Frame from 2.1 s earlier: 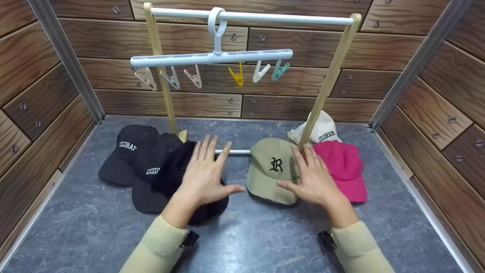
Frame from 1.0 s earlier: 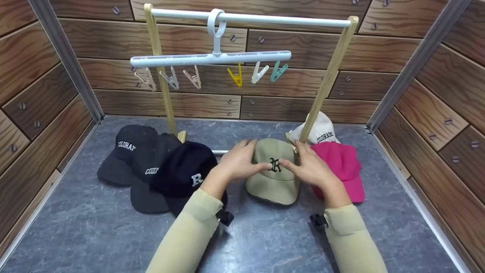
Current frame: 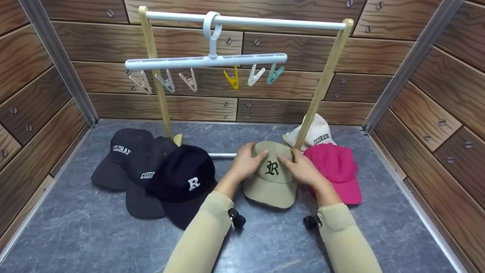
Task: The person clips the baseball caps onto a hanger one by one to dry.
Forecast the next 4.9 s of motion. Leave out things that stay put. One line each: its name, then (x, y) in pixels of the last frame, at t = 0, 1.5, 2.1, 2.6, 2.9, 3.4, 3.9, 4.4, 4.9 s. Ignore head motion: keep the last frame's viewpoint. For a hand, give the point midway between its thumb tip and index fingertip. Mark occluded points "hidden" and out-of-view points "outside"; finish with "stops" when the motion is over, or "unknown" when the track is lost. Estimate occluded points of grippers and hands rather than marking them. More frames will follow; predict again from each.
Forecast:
khaki baseball cap: (271, 173) (269, 172) (270, 166) (270, 164) (269, 164) (269, 162) (266, 157) (264, 150) (265, 143)
left hand: (267, 150) (268, 146) (271, 140) (270, 139) (270, 138) (269, 136) (267, 133) (265, 126) (265, 118)
right hand: (289, 157) (285, 151) (288, 147) (287, 147) (286, 146) (285, 143) (283, 140) (281, 132) (282, 124)

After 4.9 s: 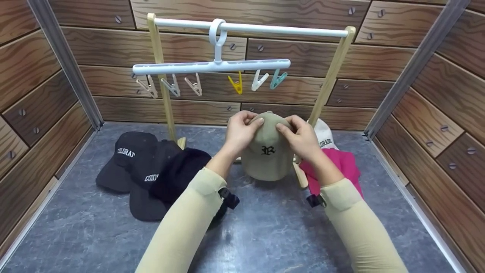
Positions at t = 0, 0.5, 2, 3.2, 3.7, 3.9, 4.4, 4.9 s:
khaki baseball cap: (268, 147) (267, 140) (266, 130) (265, 127) (264, 129) stops
left hand: (268, 123) (269, 115) (265, 105) (267, 103) (266, 105) stops
right hand: (285, 129) (286, 123) (282, 112) (280, 99) (280, 88) (281, 85) stops

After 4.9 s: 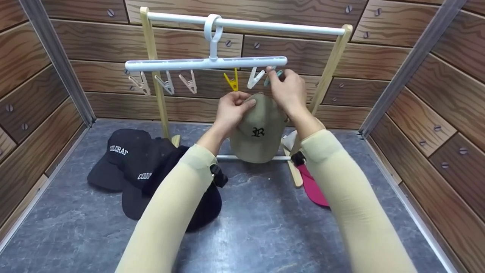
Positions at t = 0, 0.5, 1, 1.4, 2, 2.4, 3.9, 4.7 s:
left hand: (261, 105) (260, 105) (257, 104) (255, 105) (253, 106) stops
right hand: (278, 80) (279, 86) (278, 89) (278, 90) (275, 92) (273, 95) (268, 96) (269, 98)

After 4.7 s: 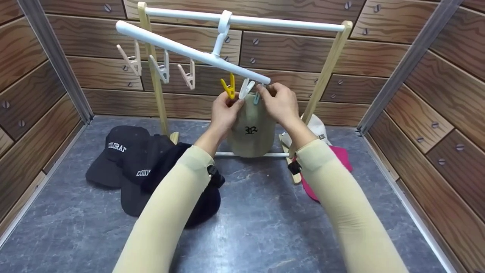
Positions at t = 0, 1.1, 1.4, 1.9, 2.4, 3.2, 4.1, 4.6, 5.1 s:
pale blue hanger with clips: (212, 61) (221, 60) stops
left hand: (250, 103) (252, 104) (249, 104) (248, 106) (244, 109) (248, 123) (267, 142) (278, 152) (293, 160)
right hand: (268, 95) (268, 96) (267, 95) (266, 98) (267, 106) (275, 127) (298, 145) (304, 149) (317, 149)

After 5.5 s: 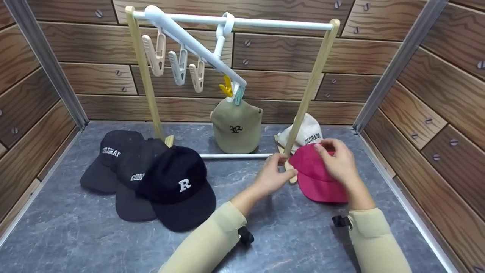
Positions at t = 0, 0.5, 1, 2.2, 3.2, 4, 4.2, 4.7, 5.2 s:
left hand: (298, 167) (308, 170) (311, 172) (312, 173) (314, 173) (315, 165) (318, 165) (317, 165) (310, 163)
right hand: (323, 147) (332, 150) (341, 153) (342, 157) (343, 160) (345, 154) (344, 153) (339, 152) (333, 152)

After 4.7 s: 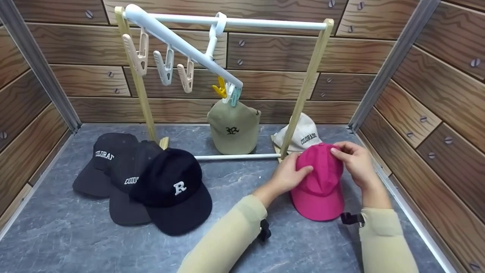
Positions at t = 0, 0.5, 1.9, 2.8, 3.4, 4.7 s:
pink baseball cap: (318, 181) (312, 181) (285, 181) (265, 178) (251, 174) (230, 169)
left hand: (313, 165) (306, 164) (280, 161) (261, 157) (249, 151) (231, 143)
right hand: (335, 152) (329, 152) (308, 154) (287, 150) (274, 146) (250, 141)

